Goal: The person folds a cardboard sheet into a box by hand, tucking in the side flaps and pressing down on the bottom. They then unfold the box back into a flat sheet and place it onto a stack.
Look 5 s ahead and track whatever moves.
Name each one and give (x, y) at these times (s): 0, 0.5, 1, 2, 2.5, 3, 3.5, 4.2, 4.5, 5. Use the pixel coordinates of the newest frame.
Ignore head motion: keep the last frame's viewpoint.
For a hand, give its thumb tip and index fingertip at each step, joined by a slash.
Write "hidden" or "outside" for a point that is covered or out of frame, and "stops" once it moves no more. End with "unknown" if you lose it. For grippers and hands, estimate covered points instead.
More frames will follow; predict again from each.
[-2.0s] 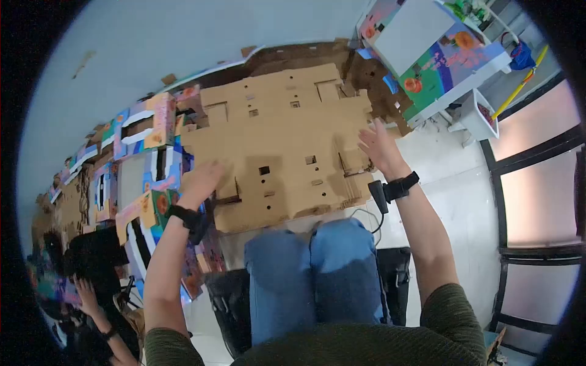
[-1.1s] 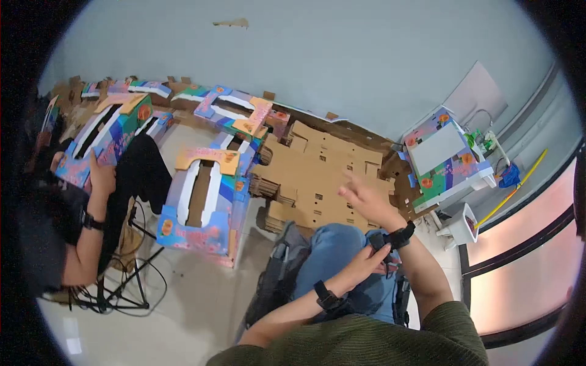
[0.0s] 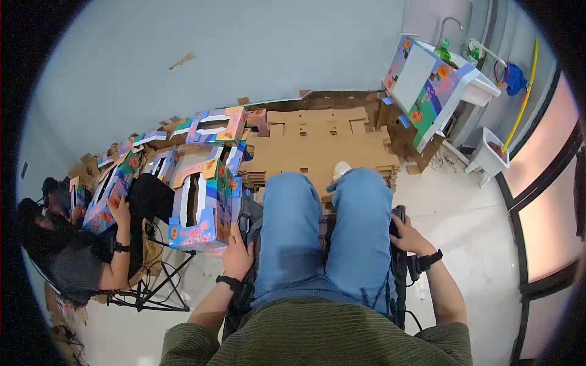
colorful peach-print cardboard box: (111, 191) (111, 191) (111, 191) (111, 191) (111, 191) (111, 191) (111, 191) (111, 191) (111, 191) (188, 196)
left hand: (250, 245)/(232, 223) (246, 244)/(234, 223) (251, 273)/(225, 251) (233, 311)/(224, 307) (239, 314)/(228, 303) (214, 345)/(211, 338) (233, 301)/(228, 297) (237, 306)/(235, 304) (236, 336)/(240, 338) (200, 204)/(185, 198)
right hand: (387, 235)/(389, 211) (395, 236)/(390, 217) (396, 268)/(409, 251) (397, 303)/(407, 290) (396, 306)/(400, 299) (422, 339)/(417, 350) (408, 324)/(406, 333) (410, 327)/(410, 330) (408, 347)/(406, 349) (459, 157)/(452, 153)

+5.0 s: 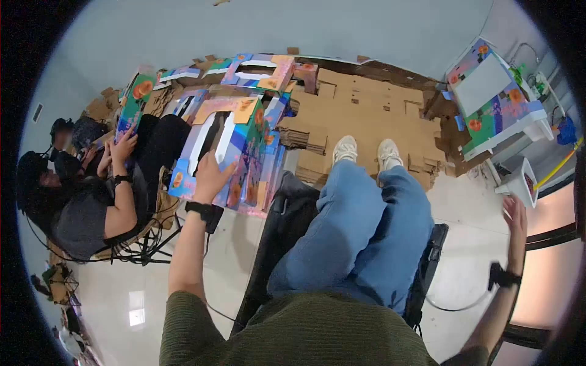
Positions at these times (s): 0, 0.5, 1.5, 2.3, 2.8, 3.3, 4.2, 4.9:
colorful peach-print cardboard box: (218, 148) (216, 145) (374, 174) (380, 178) (367, 159) (391, 159) (397, 168) (403, 177)
left hand: (235, 165)/(217, 154) (235, 171)/(211, 148) (398, 277)/(431, 236) (391, 277)/(422, 242) (395, 245)/(434, 184) (415, 254)/(450, 206) (421, 255)/(449, 211) (406, 262)/(446, 222)
right hand: (518, 205)/(511, 195) (452, 191)/(441, 185) (414, 268)/(438, 229) (437, 295)/(460, 257) (482, 151)/(480, 139) (440, 265)/(461, 218) (440, 257)/(465, 220) (440, 284)/(448, 278)

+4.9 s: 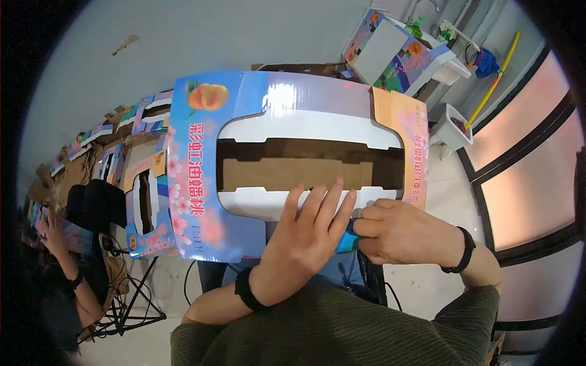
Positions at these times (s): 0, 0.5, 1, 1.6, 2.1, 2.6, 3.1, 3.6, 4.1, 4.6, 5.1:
colorful peach-print cardboard box: (300, 167) (297, 160) (297, 162) (295, 163) (287, 182) (285, 190) (290, 185) (297, 180) (297, 190) (295, 202) (277, 195)
left hand: (328, 248)/(347, 194) (324, 247)/(344, 197) (324, 249)/(343, 198) (325, 247)/(342, 197) (292, 338)/(315, 292) (314, 174)/(326, 116) (321, 147)/(316, 99) (308, 131)/(297, 97) (206, 188)/(198, 120) (226, 166)/(211, 127) (232, 183)/(231, 136)
right hand: (373, 257)/(380, 248) (389, 141)/(395, 87) (385, 131)/(394, 94) (387, 125)/(390, 90) (361, 129)/(364, 99) (357, 130)/(361, 96) (367, 130)/(367, 97) (423, 86)/(414, 67) (426, 78)/(427, 56) (529, 164)/(526, 125) (297, 261)/(269, 208)

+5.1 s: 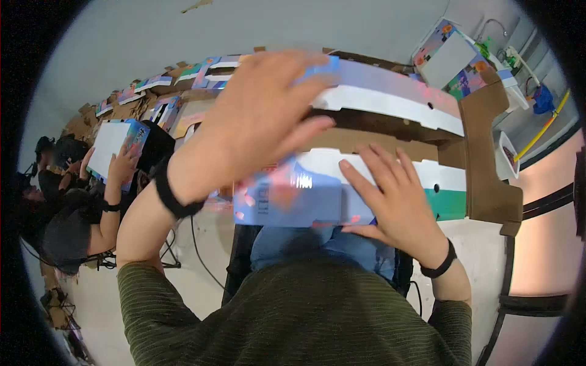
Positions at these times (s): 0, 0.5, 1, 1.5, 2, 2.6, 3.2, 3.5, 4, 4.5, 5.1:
colorful peach-print cardboard box: (357, 146) (358, 144) (364, 136) (367, 138) (359, 137) (363, 140) (363, 152) (355, 157) (345, 135) (349, 141) (339, 146)
left hand: (320, 122)/(336, 76) (333, 221)/(355, 182) (335, 230)/(342, 216) (329, 236)/(352, 223) (323, 91)/(319, 46) (320, 85)/(318, 44) (329, 93)/(333, 46) (300, 13)/outside (200, 58)/(202, 10) (133, 92)/(138, 66) (134, 122)/(144, 98)
right hand: (350, 226)/(342, 161) (360, 222)/(358, 169) (360, 222)/(354, 163) (360, 219)/(356, 162) (358, 226)/(351, 161) (357, 229)/(349, 167) (371, 130)/(370, 78) (401, 121)/(377, 81) (428, 20)/(436, 13) (450, 89)/(446, 80) (464, 80)/(455, 78)

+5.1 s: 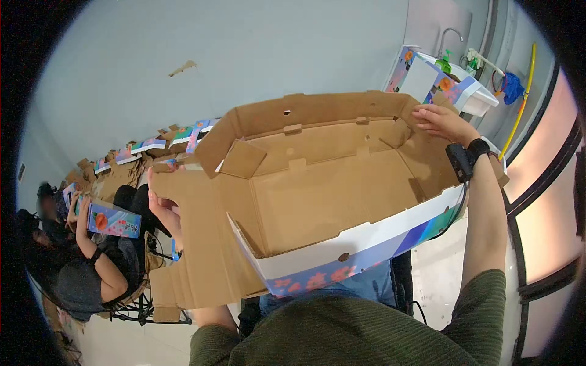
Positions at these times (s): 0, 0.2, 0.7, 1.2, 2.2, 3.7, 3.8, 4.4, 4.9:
colorful peach-print cardboard box: (325, 197) (331, 191) (326, 195) (309, 145) (331, 121) stops
colorful peach-print cardboard box: (211, 242) (211, 242) (211, 242) (211, 242) (211, 242) (193, 179) (192, 165) (311, 165) (324, 173)
left hand: (149, 192)/(154, 170) (151, 193)/(158, 170) (151, 182)/(167, 156) (173, 180)/(181, 172) (194, 204)/(196, 201) (205, 193)/(194, 204) (210, 182)/(198, 191) (349, 182)/(318, 165) (269, 166)/(292, 134)
right hand: (421, 111)/(415, 110) (425, 110)/(422, 110) (444, 253)/(427, 203) (475, 146)/(466, 132) (356, 175)/(352, 174) (386, 187)/(382, 184) (388, 184)/(384, 182) (350, 195)/(370, 161) (392, 179)/(386, 157)

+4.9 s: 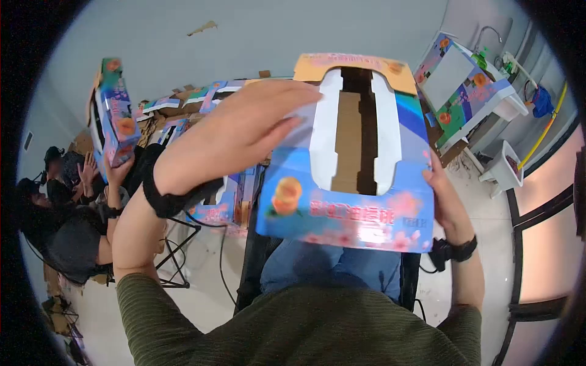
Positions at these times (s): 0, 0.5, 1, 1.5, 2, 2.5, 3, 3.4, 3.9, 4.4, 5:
colorful peach-print cardboard box: (351, 151) (362, 165) (358, 160) (356, 165) (350, 166) (351, 177) (358, 180) (364, 178) (377, 194) stops
left hand: (288, 134)/(320, 99) (326, 193)/(360, 146) (390, 244)/(402, 186) (384, 247)/(399, 192) (381, 233)/(393, 199) (323, 321)/(362, 251) (397, 169)/(404, 110) (393, 155)/(385, 110) (335, 168)/(353, 103) (334, 156)/(329, 100) (333, 137)/(336, 93)
right hand: (423, 169)/(416, 143) (434, 148)/(421, 129) (428, 176)/(421, 150) (401, 261)/(407, 233) (430, 232)/(431, 187) (421, 161)/(427, 122) (428, 153)/(440, 120) (495, 131)/(482, 128) (502, 130)/(495, 133) (547, 177)/(548, 149) (376, 273)/(363, 228)

